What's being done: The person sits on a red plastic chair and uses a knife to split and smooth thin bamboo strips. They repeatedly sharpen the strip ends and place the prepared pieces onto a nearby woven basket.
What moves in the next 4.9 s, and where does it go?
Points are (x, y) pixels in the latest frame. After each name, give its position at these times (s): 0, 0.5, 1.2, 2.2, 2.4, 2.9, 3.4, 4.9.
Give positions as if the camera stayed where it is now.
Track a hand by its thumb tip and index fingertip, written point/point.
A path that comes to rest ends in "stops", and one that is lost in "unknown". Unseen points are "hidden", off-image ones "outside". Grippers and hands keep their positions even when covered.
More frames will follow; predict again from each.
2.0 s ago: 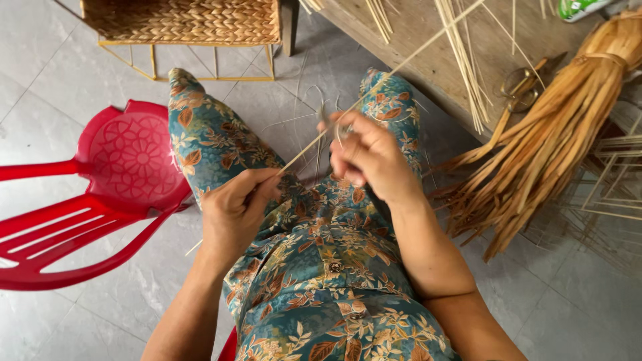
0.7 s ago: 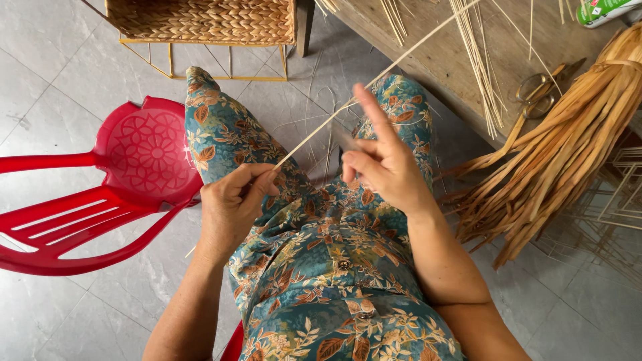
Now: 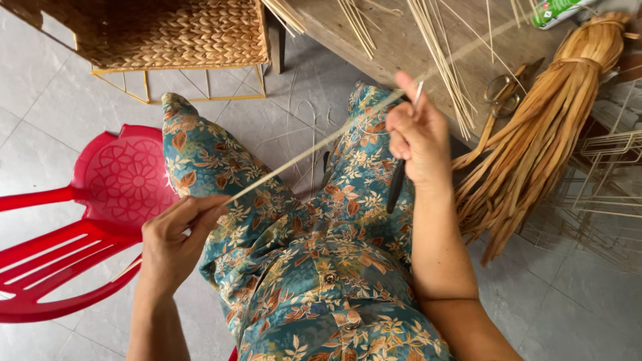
black-handled knife: (407, 145) (494, 127) (436, 69) (323, 27) (388, 48) (461, 31) (513, 53) (457, 115)
long thin bamboo strip: (346, 127) (270, 120) outside outside outside outside hidden hidden
thin bamboo strip: (485, 43) (485, 43) (485, 43) (485, 43) (485, 43) (437, 4) outside (355, 129)
left hand: (220, 209)/(223, 198) (31, 224)/(42, 222) outside (179, 65)/(181, 51) (176, 65)/(180, 53) (186, 56)/(190, 48) (190, 48)/(191, 39) (215, 221)/(225, 217)
right hand: (398, 111)/(401, 79) (542, 66)/(534, 80) outside outside (379, 21)/(374, 21) (450, 41)/(455, 45) (501, 10)/(500, 13) (434, 94)/(422, 99)

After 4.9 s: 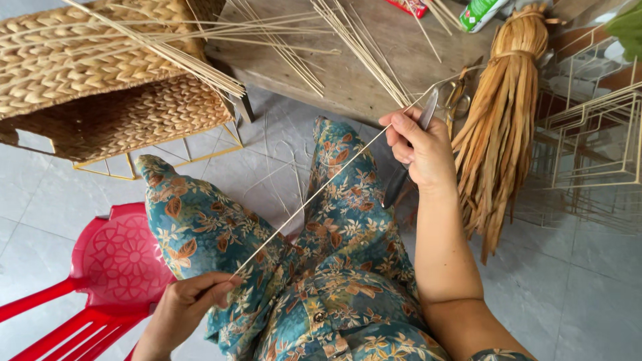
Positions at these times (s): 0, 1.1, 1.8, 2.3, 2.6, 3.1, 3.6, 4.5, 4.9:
black-handled knife: (411, 150) (395, 100) (382, 71) stops
brass-handled scissors: (456, 97) (456, 97) (457, 77) (463, 101) (406, 139) (378, 152) (384, 148) (453, 93) (444, 100)
thin bamboo strip: (321, 189) (280, 172) (282, 151) (278, 164) (284, 178) (289, 192) (286, 193) (260, 191) (139, 232)
left hand: (229, 285)/(237, 276) (255, 234)/(265, 232) (253, 227)/(263, 226) (259, 228)/(270, 227) (261, 234)/(273, 233) (263, 244)/(274, 240) (260, 247)/(272, 244) (257, 244)/(266, 237) (213, 236)/(217, 225)
right hand: (396, 117)/(387, 123) (386, 56)/(391, 56) (447, 102)/(465, 83) (466, 95)/(491, 74) (410, 160)/(406, 134) (388, 183)/(381, 143) (389, 176)/(381, 143) (448, 108)/(470, 90) (441, 106)/(451, 90)

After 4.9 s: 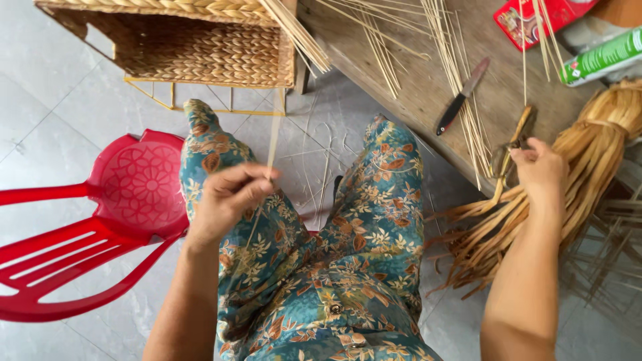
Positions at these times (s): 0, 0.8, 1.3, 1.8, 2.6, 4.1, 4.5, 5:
brass-handled scissors: (516, 145) (500, 143) stops
thin bamboo strip: (273, 145) (270, 49) outside hidden hidden hidden hidden hidden
left hand: (269, 182)/(275, 173) (206, 72)/(209, 61) (201, 72)/(208, 65) (179, 78)/(189, 81) (200, 72)/(206, 69) (200, 81)/(206, 81) (196, 88)/(201, 90) (191, 74)/(199, 72)
right hand: (510, 150)/(525, 139) (304, 63)/(295, 57) outside (389, 56)/(387, 54) (424, 192)/(425, 190) (415, 208)/(403, 207) (344, 175)/(343, 160) (300, 207)/(306, 206)

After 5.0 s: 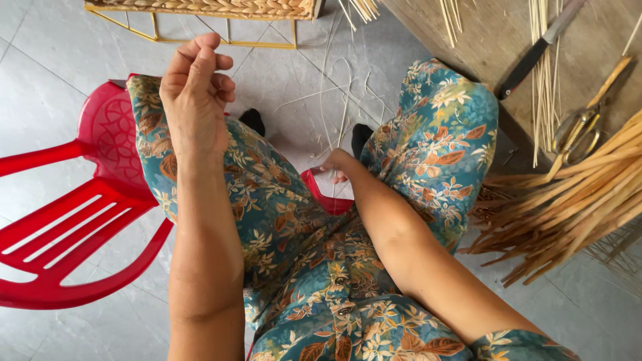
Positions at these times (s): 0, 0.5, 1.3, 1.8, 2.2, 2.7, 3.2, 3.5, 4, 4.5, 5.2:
fine bamboo sliver: (309, 95) (338, 121) (319, 95) (372, 100) (357, 93) (338, 86) (356, 100) (340, 110) hidden hidden hidden
left hand: (203, 48)/(213, 42) (216, 43)/(225, 38) (330, 102)/(320, 94) (356, 127)/(364, 122) (334, 128)/(336, 128) (323, 131)/(326, 130) (344, 138)/(341, 133) (338, 133)/(329, 114) (347, 133)/(342, 111) (369, 118)/(371, 96) (380, 104)/(384, 88)
right hand: (324, 173)/(330, 172) (353, 103)/(354, 92) (322, 159)/(314, 157) (346, 180)/(338, 181) (363, 142)/(357, 142) (386, 134)/(381, 127) (331, 167)/(324, 164) (322, 175)/(321, 186) (364, 114)/(358, 122) (421, 85)/(412, 79) outside

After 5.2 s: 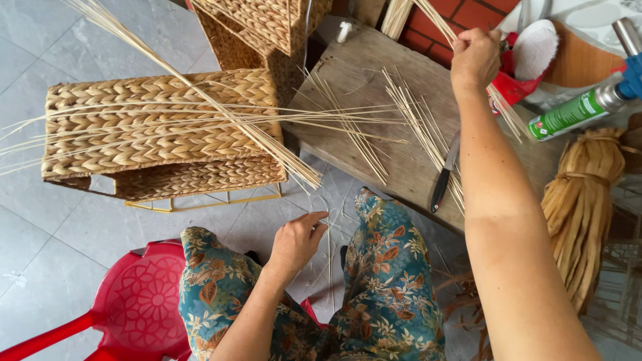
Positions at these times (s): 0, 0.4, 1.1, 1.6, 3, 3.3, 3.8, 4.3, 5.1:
black-handled knife: (446, 169) (446, 169) (446, 169) (446, 169) (452, 175) (445, 160) (453, 249) outside outside
thicker bamboo strip: (466, 50) (475, 40) outside (281, 297) (299, 355) outside outside outside outside
left hand: (324, 227)/(325, 215) (323, 229)/(323, 217) (323, 243)/(322, 230) (360, 331)/(362, 298) outside outside outside/(387, 351) outside outside
right hand: (458, 41)/(464, 38) (476, 41)/(478, 38) outside (402, 328)/(405, 324) (432, 194)/(449, 180) (435, 180)/(454, 161) (447, 280)/(443, 246) outside outside

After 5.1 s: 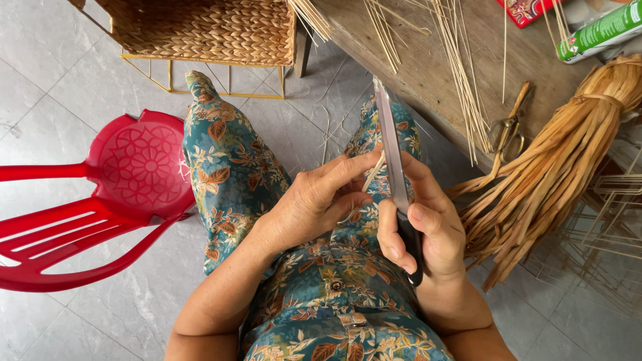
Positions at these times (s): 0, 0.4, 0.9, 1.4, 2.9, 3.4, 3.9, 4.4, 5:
black-handled knife: (397, 186) (392, 183) (388, 182) (387, 182) (371, 177) (380, 171) (368, 169) stops
thicker bamboo strip: (369, 178) (367, 172) (366, 167) (366, 166) (360, 152) (365, 145) (360, 139) (360, 141) (360, 135)
left hand: (368, 201)/(380, 149) (361, 187)/(373, 146) (365, 183)/(369, 148) (363, 182)/(370, 148) (359, 166)/(359, 143) (358, 162)/(364, 138) (353, 157)/(357, 138) (349, 157)/(357, 139) (351, 149)/(353, 142)
right hand: (420, 205)/(390, 150) (414, 202)/(385, 147) (411, 201)/(381, 149) (411, 199)/(379, 149) (390, 192)/(368, 142) (399, 182)/(371, 134) (387, 179)/(367, 130) (384, 177)/(362, 131) (382, 171)/(360, 129)

